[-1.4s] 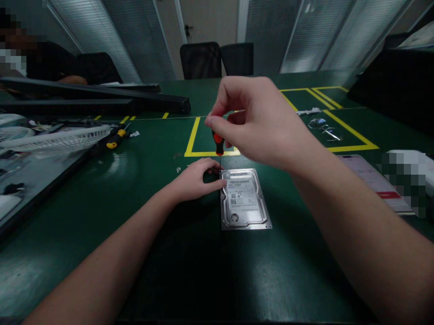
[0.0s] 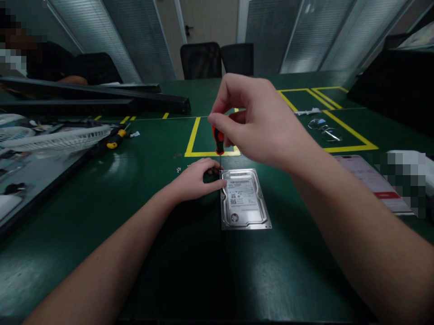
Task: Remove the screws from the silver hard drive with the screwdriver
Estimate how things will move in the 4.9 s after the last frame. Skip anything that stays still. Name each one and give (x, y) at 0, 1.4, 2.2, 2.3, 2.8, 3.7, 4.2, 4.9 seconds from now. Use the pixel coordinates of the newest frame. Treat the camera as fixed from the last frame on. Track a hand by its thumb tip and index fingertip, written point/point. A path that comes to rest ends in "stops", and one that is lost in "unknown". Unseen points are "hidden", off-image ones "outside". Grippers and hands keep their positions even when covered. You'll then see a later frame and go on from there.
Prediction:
right hand: (211, 117)/(218, 119) (208, 120)/(218, 122) (216, 116)/(215, 118) (217, 115)/(216, 118) (211, 119)/(213, 120) (217, 118)/(213, 119) (212, 121)/(214, 122) (218, 119)/(204, 122)

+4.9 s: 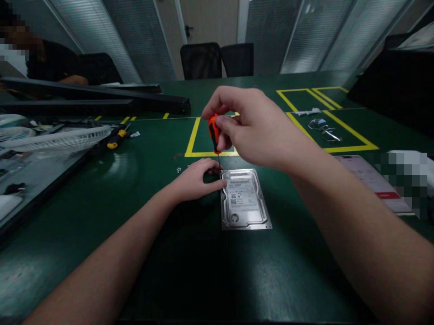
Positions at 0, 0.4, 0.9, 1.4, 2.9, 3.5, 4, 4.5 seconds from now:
right hand: (217, 120)/(204, 123) (210, 126)/(208, 125) (208, 127)/(215, 128) (208, 127)/(219, 128) (210, 126)/(212, 127) (205, 131)/(213, 131) (204, 124)/(206, 124) (209, 127)/(213, 126)

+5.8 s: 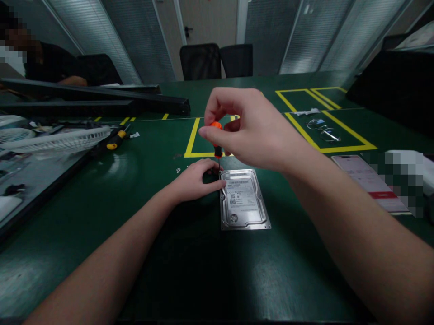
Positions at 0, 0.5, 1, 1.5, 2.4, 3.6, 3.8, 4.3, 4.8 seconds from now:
right hand: (205, 129)/(209, 131) (205, 120)/(206, 128) (209, 117)/(212, 124) (207, 121)/(217, 122) (215, 116)/(212, 120) (205, 124)/(216, 126) (206, 125)/(214, 125) (217, 116)/(211, 121) (213, 117)/(214, 122)

